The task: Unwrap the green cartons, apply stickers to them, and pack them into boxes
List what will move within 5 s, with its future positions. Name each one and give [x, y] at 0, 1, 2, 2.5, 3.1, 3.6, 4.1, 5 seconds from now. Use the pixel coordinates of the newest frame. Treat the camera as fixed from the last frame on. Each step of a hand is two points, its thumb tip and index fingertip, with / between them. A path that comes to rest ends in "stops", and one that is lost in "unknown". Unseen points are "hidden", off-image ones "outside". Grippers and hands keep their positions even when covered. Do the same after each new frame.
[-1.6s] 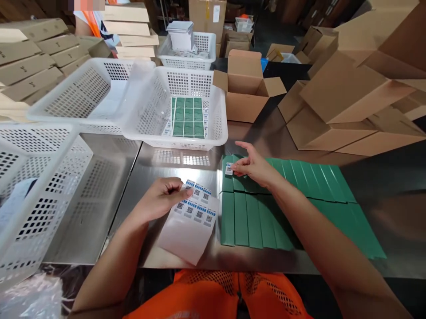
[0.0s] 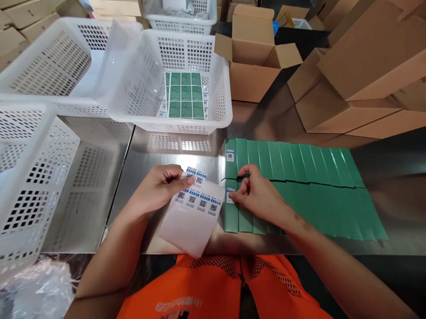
white QR sticker backing strip: hidden [215, 215] [216, 226] [220, 222] [209, 230] [212, 217] [219, 208] [218, 213]
QR code sticker: hidden [223, 184] [241, 153] stops
QR code sticker: hidden [211, 178] [213, 180] [241, 173] [244, 196] hidden hidden [244, 195]
QR code sticker: hidden [239, 210] [237, 212] [235, 213] [227, 227] [231, 210] [239, 191] [254, 155]
QR code sticker: hidden [228, 205] [226, 207] [222, 212] [215, 224] [218, 207] [226, 189] [228, 192]
QR code sticker: hidden [217, 202] [215, 204] [212, 213] [206, 221] [208, 207] [218, 189] [219, 191]
QR code sticker: hidden [206, 198] [205, 199] [199, 212] [193, 218] [195, 204] [204, 184] [207, 185]
right hand: [231, 194]/[240, 179] [232, 176]/[234, 180] [234, 156]/[242, 146] [245, 176]/[244, 177] [244, 193]/[252, 175] [232, 212]/[232, 199] [243, 189]/[240, 183] [254, 155]/[261, 137]

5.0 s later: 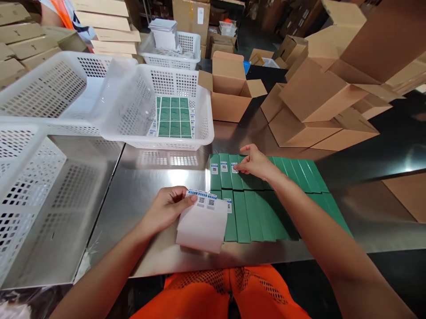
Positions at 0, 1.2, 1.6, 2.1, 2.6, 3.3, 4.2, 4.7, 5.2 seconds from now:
white QR sticker backing strip: [202, 222] [202, 240] [232, 256] [253, 257] [240, 248] [238, 248] [247, 245] [244, 245] [243, 250]
QR code sticker: [212, 201] [242, 207] hidden hidden hidden [244, 202] stops
QR code sticker: [202, 199] [203, 199] [231, 213] [251, 167] [246, 168] stops
QR code sticker: [192, 196] [192, 196] [218, 207] [242, 202] [224, 197] [265, 191] hidden hidden hidden
QR code sticker: hidden hidden hidden hidden hidden hidden hidden [253, 197] [254, 206]
left hand: [200, 196]/[188, 207] [200, 197]/[186, 208] [225, 209]/[206, 222] [253, 204]/[231, 214] [232, 199]/[216, 213] [223, 198]/[208, 215] [223, 208]/[237, 198] [235, 203]/[224, 189] [235, 203]/[223, 201]
right hand: [235, 167]/[241, 152] [238, 205]/[245, 188] [239, 205]/[237, 200] [250, 164]/[254, 150] [244, 168]/[250, 153] [265, 192]/[267, 185] [272, 199]/[265, 187] [258, 202]/[265, 184] [259, 204]/[259, 204]

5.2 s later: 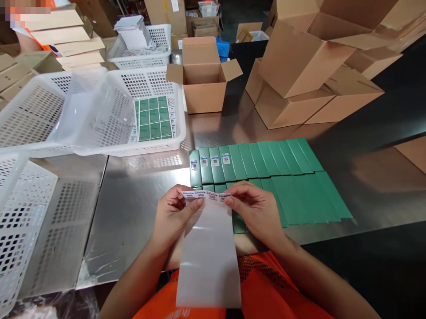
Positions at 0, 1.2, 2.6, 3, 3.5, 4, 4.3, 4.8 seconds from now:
white QR sticker backing strip: [208, 246] [204, 241] [208, 235] [206, 234] [203, 237] [204, 242] stops
QR code sticker: [224, 198] [240, 153] [235, 158] stops
QR code sticker: [212, 197] [217, 198] [247, 196] stops
QR code sticker: [201, 195] [206, 196] [208, 194] [207, 194] [232, 171] [248, 156] stops
QR code sticker: [189, 195] [197, 194] [200, 192] [198, 192] [199, 191] [202, 191] [202, 192] [234, 194]
left hand: [204, 198]/[195, 198] [204, 197]/[193, 187] [207, 194]/[195, 186] [207, 195]/[195, 186] [206, 194]/[196, 185] stops
right hand: [223, 197]/[227, 196] [238, 154]/[243, 145] [243, 195]/[251, 174] [246, 195]/[251, 175] [229, 186]/[229, 191] [245, 156]/[256, 139] [244, 157]/[255, 140] [210, 203]/[206, 210]

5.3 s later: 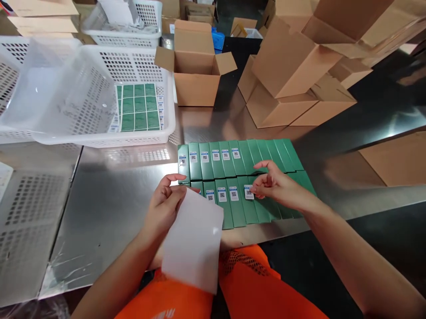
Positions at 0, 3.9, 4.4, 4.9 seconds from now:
green label sheets: [138, 107] hidden [118, 74] [287, 247]
left hand: [188, 185]/[182, 178] [153, 67]/[141, 58] [112, 12]/outside [259, 255]/[253, 254]

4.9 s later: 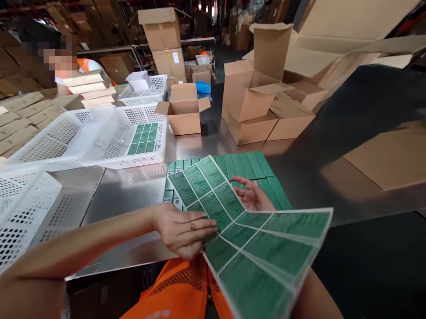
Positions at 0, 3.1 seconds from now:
green label sheets: [240, 232] [121, 135]
left hand: [207, 232]/[203, 231] [163, 147]/[166, 149]
right hand: [249, 178]/[234, 178] [258, 192]/[257, 190]

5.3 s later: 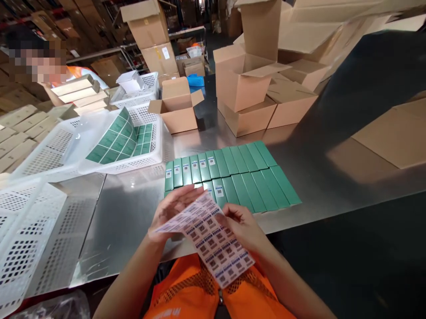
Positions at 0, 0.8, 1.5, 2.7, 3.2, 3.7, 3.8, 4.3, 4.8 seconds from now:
full QR sticker sheet: [212, 237] [196, 215] [195, 213] [188, 215] [187, 208] [191, 212] stops
QR code sticker: hidden [214, 189] [213, 186] [207, 187] [237, 174] [231, 189] [231, 190] [225, 187] [218, 183]
QR code sticker: hidden [206, 191] [206, 189] [199, 190] [193, 185] [199, 185] [200, 186] [199, 186] [220, 158]
left hand: [153, 217]/[196, 186] [200, 199]/[204, 200] [199, 197]/[206, 193] [189, 195]/[194, 187] [180, 185]/[182, 188] [187, 185]/[188, 191] [188, 186]/[189, 191] [190, 185]/[192, 191] [191, 184]/[193, 191]
right hand: [215, 212]/[229, 222] [210, 189]/[214, 183] [211, 185]/[219, 166] [206, 187]/[216, 168] [233, 175]/[237, 176] [227, 186]/[237, 171] [230, 188]/[237, 173] [201, 184]/[202, 185] [216, 156]/[226, 145]

